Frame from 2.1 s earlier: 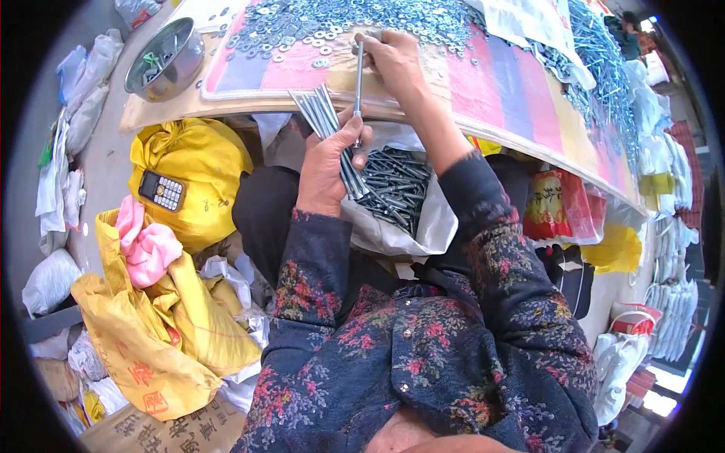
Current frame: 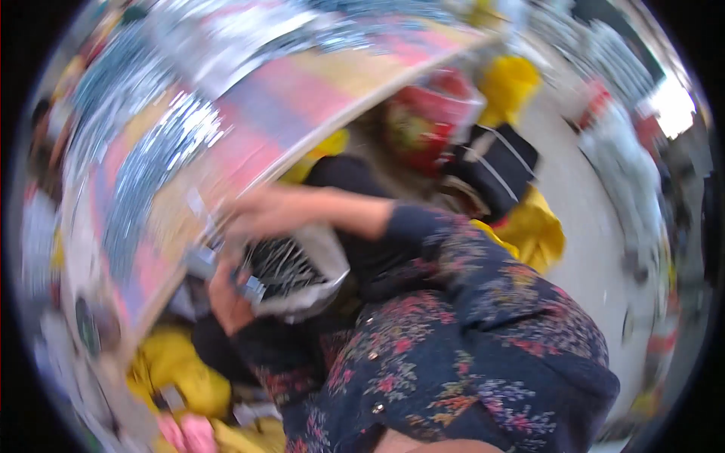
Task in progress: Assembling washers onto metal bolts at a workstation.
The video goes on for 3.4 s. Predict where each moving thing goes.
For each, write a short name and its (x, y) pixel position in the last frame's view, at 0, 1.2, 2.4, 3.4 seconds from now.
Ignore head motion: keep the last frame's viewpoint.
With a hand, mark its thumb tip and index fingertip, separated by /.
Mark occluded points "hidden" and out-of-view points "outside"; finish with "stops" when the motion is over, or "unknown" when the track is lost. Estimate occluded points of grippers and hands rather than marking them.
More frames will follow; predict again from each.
bunch of long metal bolts: (224, 275) (216, 273) (185, 297) (192, 300)
single long metal bolt: hidden (204, 227) (161, 255) (202, 255)
left hand: (229, 262)/(223, 250) (222, 252)/(223, 250) (194, 271)/(190, 268) (196, 277)/(202, 273)
right hand: (230, 232)/(220, 224) (222, 111)/(225, 117) (191, 309)/(178, 299) (199, 260)/(204, 255)

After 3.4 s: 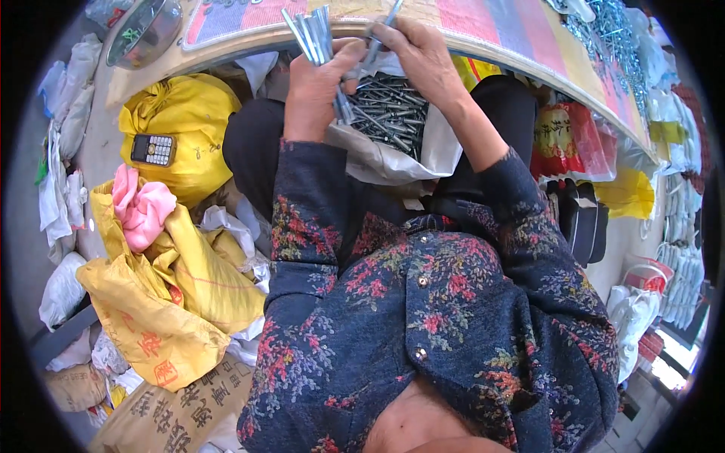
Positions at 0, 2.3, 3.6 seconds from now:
bunch of long metal bolts: (322, 59) (366, 70) (377, 51)
single long metal bolt: (381, 36) (400, 30) hidden
left hand: (356, 44)/(359, 48) (394, 55)/(397, 60) (407, 66)/(411, 43)
right hand: (375, 36)/(374, 39) outside (407, 20)/(396, 15)

